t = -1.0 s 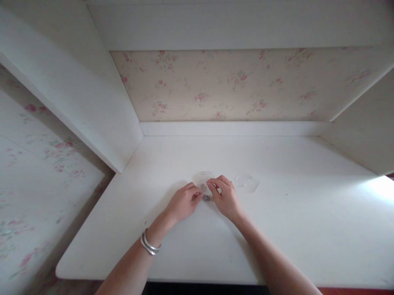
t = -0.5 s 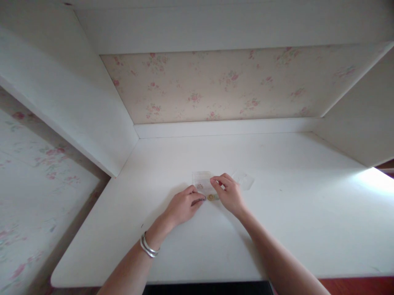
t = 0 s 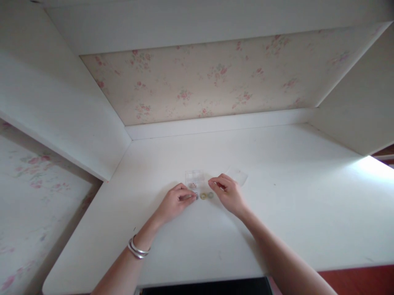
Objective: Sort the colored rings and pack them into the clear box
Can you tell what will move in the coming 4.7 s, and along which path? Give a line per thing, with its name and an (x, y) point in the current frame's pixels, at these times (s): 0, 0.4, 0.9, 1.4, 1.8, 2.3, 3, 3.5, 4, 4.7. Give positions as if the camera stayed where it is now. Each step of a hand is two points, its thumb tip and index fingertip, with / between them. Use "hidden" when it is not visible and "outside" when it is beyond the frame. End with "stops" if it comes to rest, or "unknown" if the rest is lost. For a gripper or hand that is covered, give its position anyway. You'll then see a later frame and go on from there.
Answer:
small pink ring: (196, 196) (198, 181) (193, 187) (193, 187) (193, 187) (193, 187) (193, 187) (193, 187) (193, 187) hidden
small blue ring: hidden (195, 197) (195, 197) (193, 197) (201, 185) stops
small blue ring: hidden hidden hidden hidden (193, 199) (194, 198) (201, 183) (199, 186) hidden hidden
left hand: (196, 198)/(198, 196) (199, 182)/(201, 180) (185, 189)/(189, 188) (189, 195)/(194, 195) (192, 202)/(197, 198) (193, 201)/(197, 201) (199, 184)/(202, 183) (190, 193)/(195, 192) (193, 202)/(196, 204) (191, 196)/(193, 198)
right hand: (212, 182)/(208, 185) (208, 188)/(204, 192) (197, 201)/(196, 202) (198, 199)/(195, 201) (203, 187)/(199, 186) (207, 184)/(204, 184) (199, 202)/(197, 202) (199, 200)/(199, 204) (204, 184)/(201, 184) (205, 188)/(201, 189)

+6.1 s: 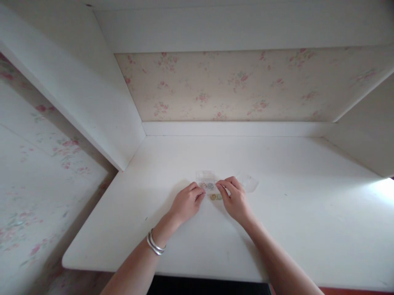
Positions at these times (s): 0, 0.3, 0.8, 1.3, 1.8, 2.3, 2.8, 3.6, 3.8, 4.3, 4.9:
small yellow ring: (213, 197) (213, 197) (216, 196) (204, 176) (204, 176) hidden hidden (203, 176) (203, 176) hidden hidden
small yellow ring: hidden hidden hidden (215, 197) (214, 195) (215, 184) (205, 174) (203, 176) (203, 176) (203, 176) hidden
small yellow ring: hidden hidden hidden hidden hidden hidden hidden (215, 198) (217, 197) (211, 190) (203, 174)
left hand: (204, 194)/(207, 195) (211, 200)/(215, 197) (215, 200)/(218, 200) (204, 177)/(206, 176) (202, 176)/(205, 176) (213, 198)/(217, 198) (215, 202)/(216, 203) (214, 199)/(215, 199) (215, 199)/(217, 197) (211, 191)/(212, 191) (203, 173)/(204, 174)
right hand: (220, 186)/(216, 185) (218, 184)/(215, 184) (223, 185)/(218, 184) (218, 197)/(215, 196) (219, 197)/(216, 200) (217, 184)/(214, 184) (208, 174)/(205, 174) (225, 187)/(221, 188) (225, 188)/(220, 189) (221, 194)/(218, 195) (218, 200)/(216, 203)

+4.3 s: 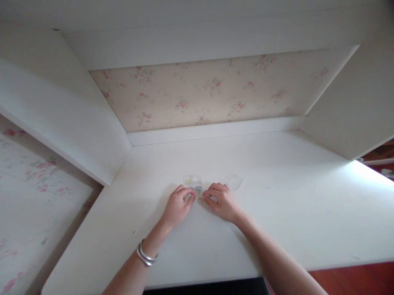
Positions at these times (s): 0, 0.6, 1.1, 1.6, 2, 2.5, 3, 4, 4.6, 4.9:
small yellow ring: (195, 193) (188, 179) (188, 180) hidden hidden hidden hidden hidden hidden hidden
small yellow ring: (201, 201) (200, 201) (199, 201) (193, 178) (189, 180) stops
small green ring: (207, 198) (207, 198) (207, 198) (207, 198) (207, 198) (207, 198) (207, 198) (198, 176) stops
left hand: (195, 194)/(196, 194) (188, 177)/(190, 178) (189, 194)/(192, 193) (196, 206)/(199, 208) (195, 206)/(197, 210) (188, 187)/(190, 190) (189, 177)/(190, 179) (199, 205)/(201, 208) (200, 202)/(203, 204) (206, 201)/(208, 201)
right hand: (205, 196)/(203, 197) (203, 202)/(202, 206) (201, 202)/(199, 205) (194, 178)/(191, 180) (194, 177)/(192, 180) (208, 198)/(205, 200) (209, 200)/(206, 201) (198, 176)/(196, 178) (213, 189)/(211, 193) (213, 190)/(210, 194)

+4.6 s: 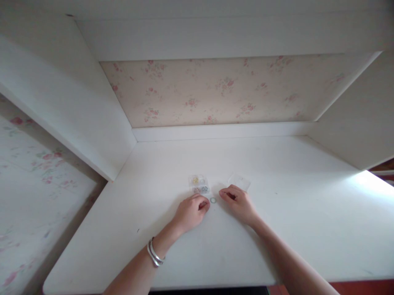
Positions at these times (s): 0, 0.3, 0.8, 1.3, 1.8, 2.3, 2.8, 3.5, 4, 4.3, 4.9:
clear plastic lid: (240, 184) (240, 184) (240, 184) (240, 184) (240, 184) (240, 184) (240, 184) (229, 176) (202, 188) stops
small green ring: (213, 200) (213, 200) (214, 199) (215, 203) (215, 195) (204, 177) (205, 184) hidden hidden hidden hidden
left hand: (208, 205)/(210, 206) (214, 204)/(215, 204) (213, 194)/(214, 197) (201, 178)/(202, 181) (195, 188)/(196, 185) (194, 190)/(194, 183) (194, 190)/(194, 182) (197, 193)/(195, 182) (200, 202)/(194, 179) stops
right hand: (222, 192)/(219, 195) (221, 193)/(218, 197) (220, 200)/(216, 201) (220, 204)/(217, 209) (217, 194)/(216, 198) (205, 176)/(203, 178) (234, 189)/(235, 176) (241, 173)/(236, 175) (210, 184)/(208, 183) (209, 187)/(205, 187) (210, 187)/(206, 189)

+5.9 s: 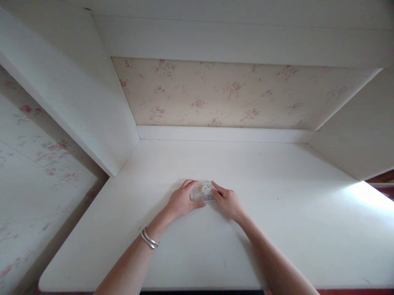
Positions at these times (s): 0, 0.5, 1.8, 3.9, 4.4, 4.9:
clear plastic compartment box: (203, 192) (202, 192) (204, 194) (278, 176) (284, 179) (284, 179)
clear plastic lid: (203, 190) (203, 190) (204, 192) (278, 175) (284, 178) (284, 178)
left hand: (204, 205)/(200, 182) (204, 205)/(200, 183) (203, 208)/(199, 180) (199, 196)/(201, 192) (198, 195)/(201, 197) (197, 199)/(200, 199)
right hand: (213, 190)/(211, 183) (213, 189)/(210, 183) (213, 205)/(211, 184) (274, 175)/(278, 166) (206, 195)/(203, 197) (201, 199)/(196, 201)

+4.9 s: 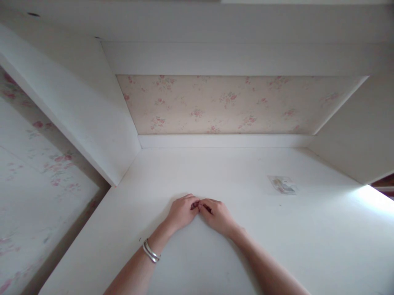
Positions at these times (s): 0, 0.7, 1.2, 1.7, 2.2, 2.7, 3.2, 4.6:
clear plastic compartment box: (283, 185) (283, 185) (283, 185) (283, 185) (283, 185) (283, 185) (283, 185) (213, 192)
clear plastic lid: (283, 184) (283, 184) (283, 184) (283, 184) (283, 184) (283, 184) (283, 184) (213, 190)
left hand: (198, 207)/(200, 207) (197, 206)/(199, 208) (197, 206)/(199, 208) (197, 207)/(200, 207) (197, 206)/(199, 208) (199, 205)/(202, 206) (202, 204)/(203, 206) (220, 204)/(213, 181)
right hand: (202, 206)/(197, 209) (202, 206)/(198, 210) (203, 206)/(198, 210) (203, 206)/(198, 210) (203, 206)/(198, 210) (209, 200)/(204, 202) (276, 181)/(290, 177) (219, 193)/(214, 184)

